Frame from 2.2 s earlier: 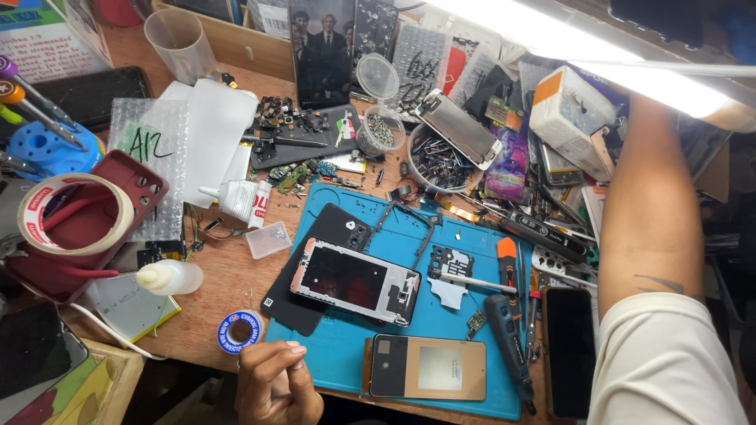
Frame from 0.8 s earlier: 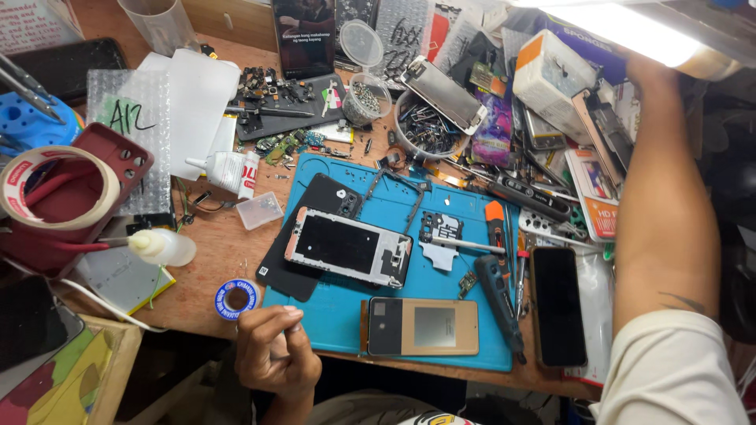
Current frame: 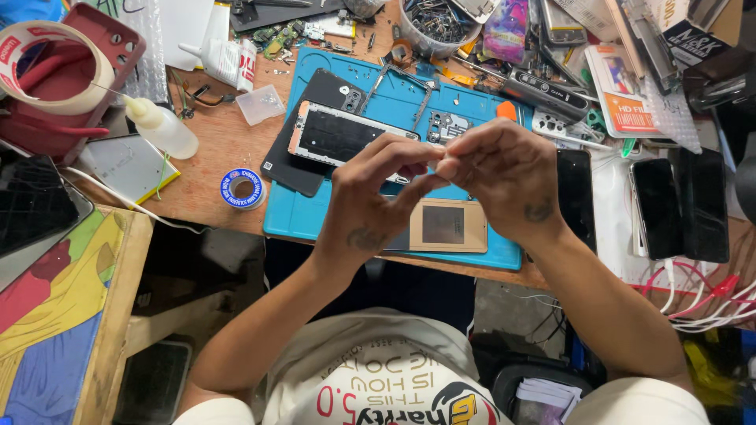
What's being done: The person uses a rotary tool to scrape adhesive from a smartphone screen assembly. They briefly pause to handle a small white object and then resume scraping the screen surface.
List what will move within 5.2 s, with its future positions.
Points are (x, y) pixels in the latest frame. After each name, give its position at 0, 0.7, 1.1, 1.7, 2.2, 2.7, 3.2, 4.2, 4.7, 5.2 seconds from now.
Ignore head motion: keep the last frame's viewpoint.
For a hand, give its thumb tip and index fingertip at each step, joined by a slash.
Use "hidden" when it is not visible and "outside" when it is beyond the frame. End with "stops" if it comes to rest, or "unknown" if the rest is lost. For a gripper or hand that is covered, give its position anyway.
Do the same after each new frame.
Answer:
dark blue-grey rotary tool: (505, 190) (505, 190) (505, 190) (505, 190) (505, 190) (506, 185) (507, 180) (541, 162) (503, 166) (518, 186)
small white foam cube: (435, 165) (436, 181) stops
small white foam piece: (446, 158) (421, 197) (407, 218) hidden hidden (473, 149) stops
left hand: (440, 183)/(437, 154) (424, 185)/(442, 166) (371, 220)/(366, 189) (365, 220)/(364, 181) (365, 221)/(364, 181) (368, 218)/(368, 193) (371, 219)/(369, 192) (369, 217)/(370, 197) (369, 215)/(370, 198) (371, 224)/(375, 209)
right hand: (452, 166)/(458, 154) (487, 203)/(485, 186) (413, 220)/(407, 209) (398, 222)/(393, 214) (403, 220)/(399, 213) (486, 155)/(476, 146) (496, 199)/(523, 171) (601, 149)/(550, 128) (567, 148)/(520, 121) (553, 165)/(515, 176)

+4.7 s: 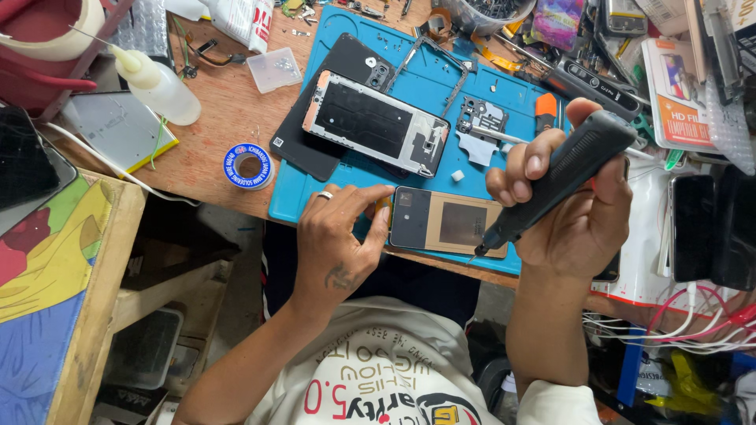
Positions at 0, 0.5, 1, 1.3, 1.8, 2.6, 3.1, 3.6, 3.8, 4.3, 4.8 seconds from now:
dark blue-grey rotary tool: (558, 179) (559, 199) (534, 212) (523, 220) (517, 223) (484, 197) (475, 198) (463, 199) stops
left hand: (387, 210)/(391, 191) (388, 220)/(395, 204) (388, 221)/(393, 204) (395, 231)/(394, 206) (400, 248)/(390, 215) (398, 248)/(389, 224) stops
right hand: (630, 165)/(577, 125) (600, 177)/(553, 183) (545, 239)/(536, 194) (485, 233)/(503, 209) (475, 234)/(481, 209) (438, 219)/(455, 193) (429, 219)/(446, 193) (421, 219)/(438, 195) stops

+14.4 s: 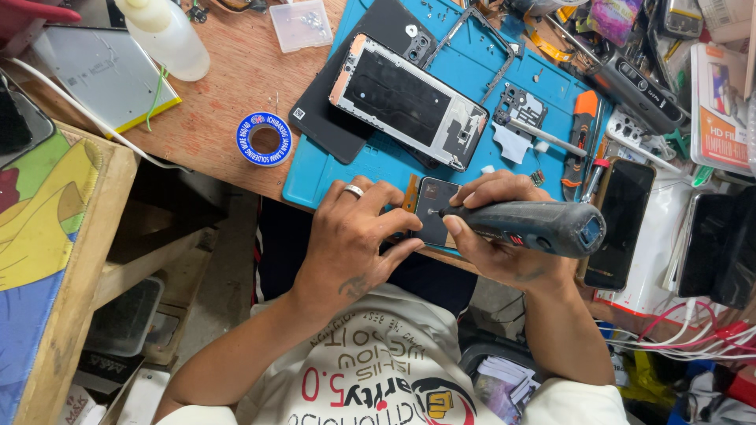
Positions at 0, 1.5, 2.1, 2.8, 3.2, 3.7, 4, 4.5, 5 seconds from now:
dark blue-grey rotary tool: (523, 224) (523, 227) (524, 224) (523, 225) (523, 227) (579, 225) (629, 251) (581, 263) (504, 304)
left hand: (422, 250)/(411, 227) (421, 249)/(411, 228) (421, 249)/(411, 227) (421, 251)/(411, 228) (422, 250)/(412, 227) (421, 250)/(411, 228) (429, 251)/(426, 208) (434, 252)/(436, 205) (431, 244)/(427, 218)
right hand: (449, 223)/(473, 201) (448, 223)/(472, 202) (450, 222)/(475, 201) (450, 223)/(473, 202) (449, 225)/(472, 203) (492, 218)/(526, 196) (570, 252)/(593, 221) (556, 268)/(567, 231) (469, 291)/(511, 277)

